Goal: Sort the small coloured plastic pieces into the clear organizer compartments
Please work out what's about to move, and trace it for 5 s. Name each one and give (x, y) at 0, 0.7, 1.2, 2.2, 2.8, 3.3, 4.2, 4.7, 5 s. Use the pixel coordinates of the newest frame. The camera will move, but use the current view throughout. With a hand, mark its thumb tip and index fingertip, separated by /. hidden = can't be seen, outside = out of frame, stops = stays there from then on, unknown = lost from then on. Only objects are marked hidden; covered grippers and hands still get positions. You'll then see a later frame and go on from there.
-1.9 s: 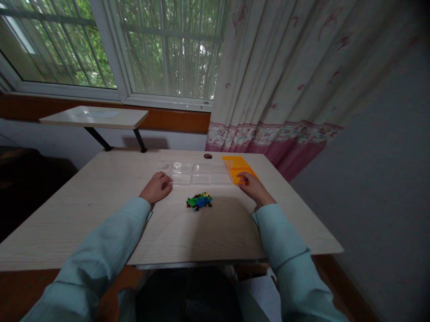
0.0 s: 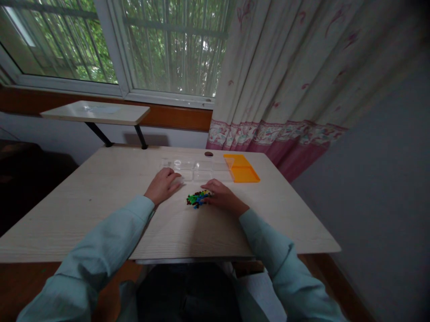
left hand: (182, 184)/(181, 177) (195, 198)/(198, 193) (195, 197)/(200, 195) (194, 193)/(197, 192) (196, 196)/(198, 194) (192, 197)/(196, 191) (194, 199)/(198, 192) (195, 198)/(199, 192) (193, 194)/(196, 189)

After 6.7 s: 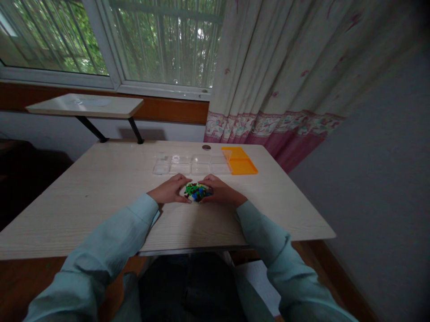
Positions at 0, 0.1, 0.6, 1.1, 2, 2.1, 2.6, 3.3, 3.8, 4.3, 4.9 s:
small green plastic piece: hidden hidden hidden hidden hidden hidden hidden hidden hidden (190, 181) (179, 169)
left hand: (189, 203)/(194, 182) (190, 204)/(194, 183) (195, 203)/(197, 183) (195, 200)/(197, 182) (186, 193)/(190, 185) (186, 192)/(190, 185) (184, 190)/(185, 187) (183, 190)/(186, 189) (186, 189)/(184, 189) (189, 182)/(189, 183) (176, 168)/(175, 170)
right hand: (202, 204)/(197, 185) (200, 202)/(196, 186) (205, 200)/(200, 186) (207, 200)/(200, 186) (211, 193)/(206, 190) (211, 192)/(206, 188) (211, 188)/(208, 189) (198, 193)/(191, 188) (200, 191)/(194, 187) (193, 181)/(192, 183) (192, 190)/(192, 187)

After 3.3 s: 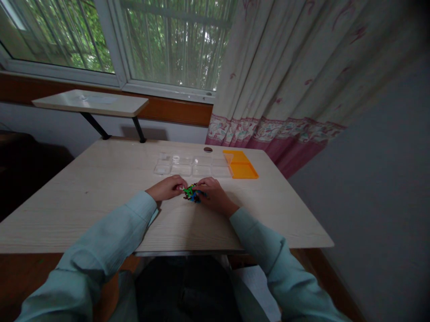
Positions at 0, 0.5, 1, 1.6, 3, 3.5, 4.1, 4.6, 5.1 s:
small green plastic piece: hidden hidden (191, 183) (180, 169) hidden hidden (180, 173) stops
left hand: (183, 191)/(186, 190) (187, 190)/(185, 190) (189, 184)/(189, 184) (177, 169)/(176, 171) (194, 181)/(194, 184) (196, 184)/(195, 185) (174, 167)/(176, 165) stops
right hand: (198, 194)/(192, 189) (200, 192)/(194, 188) (194, 183)/(192, 185) (192, 191)/(192, 189) (195, 184)/(197, 182) (194, 185)/(195, 183) stops

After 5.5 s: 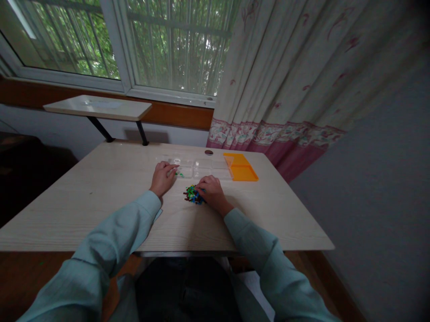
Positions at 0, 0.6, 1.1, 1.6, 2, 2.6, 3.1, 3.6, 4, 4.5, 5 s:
left hand: (176, 169)/(179, 166) (176, 169)/(179, 167) (176, 170)/(179, 168) (176, 170)/(179, 168) (177, 170)/(180, 169) (194, 182)/(198, 180) (190, 180)/(190, 180) (179, 172)/(178, 172) stops
right hand: (196, 189)/(195, 188) (196, 189)/(195, 188) (201, 186)/(200, 186) (202, 188)/(202, 187) (201, 189)/(200, 188) (200, 185)/(198, 185) (201, 189)/(200, 189) (202, 195)/(202, 193) stops

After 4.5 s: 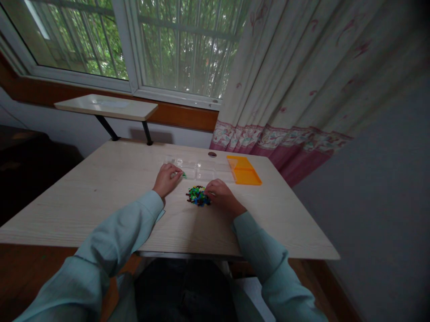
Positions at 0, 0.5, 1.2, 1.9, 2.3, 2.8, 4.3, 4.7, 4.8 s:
left hand: (182, 173)/(182, 173) (182, 173)/(182, 173) (179, 170)/(183, 165) (200, 189)/(202, 185) (199, 190)/(202, 186) (189, 176)/(188, 178) (178, 171)/(183, 165) (198, 188)/(200, 183) (199, 190)/(199, 187)
right hand: (205, 194)/(205, 194) (205, 194)/(204, 194) (206, 188)/(205, 189) (202, 186)/(200, 188) (202, 185)/(200, 189) (211, 184)/(209, 186) (213, 182)/(210, 182) (203, 186)/(203, 185) (202, 187)/(204, 186)

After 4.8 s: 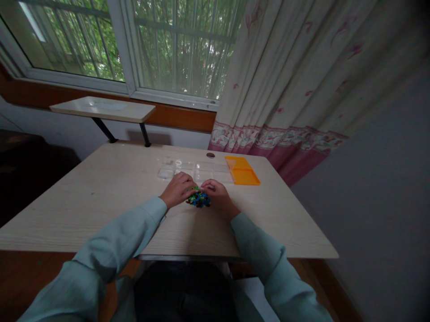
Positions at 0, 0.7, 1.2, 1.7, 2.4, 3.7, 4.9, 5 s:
small green plastic piece: (197, 189) (181, 170) (181, 170) (179, 170) (180, 173) hidden hidden hidden
left hand: (198, 192)/(198, 188) (179, 171)/(181, 175) (180, 172)/(181, 171) (178, 172)/(178, 169) (178, 173)/(177, 172) (198, 191)/(197, 189) (183, 174)/(181, 174) (184, 174)/(182, 175)

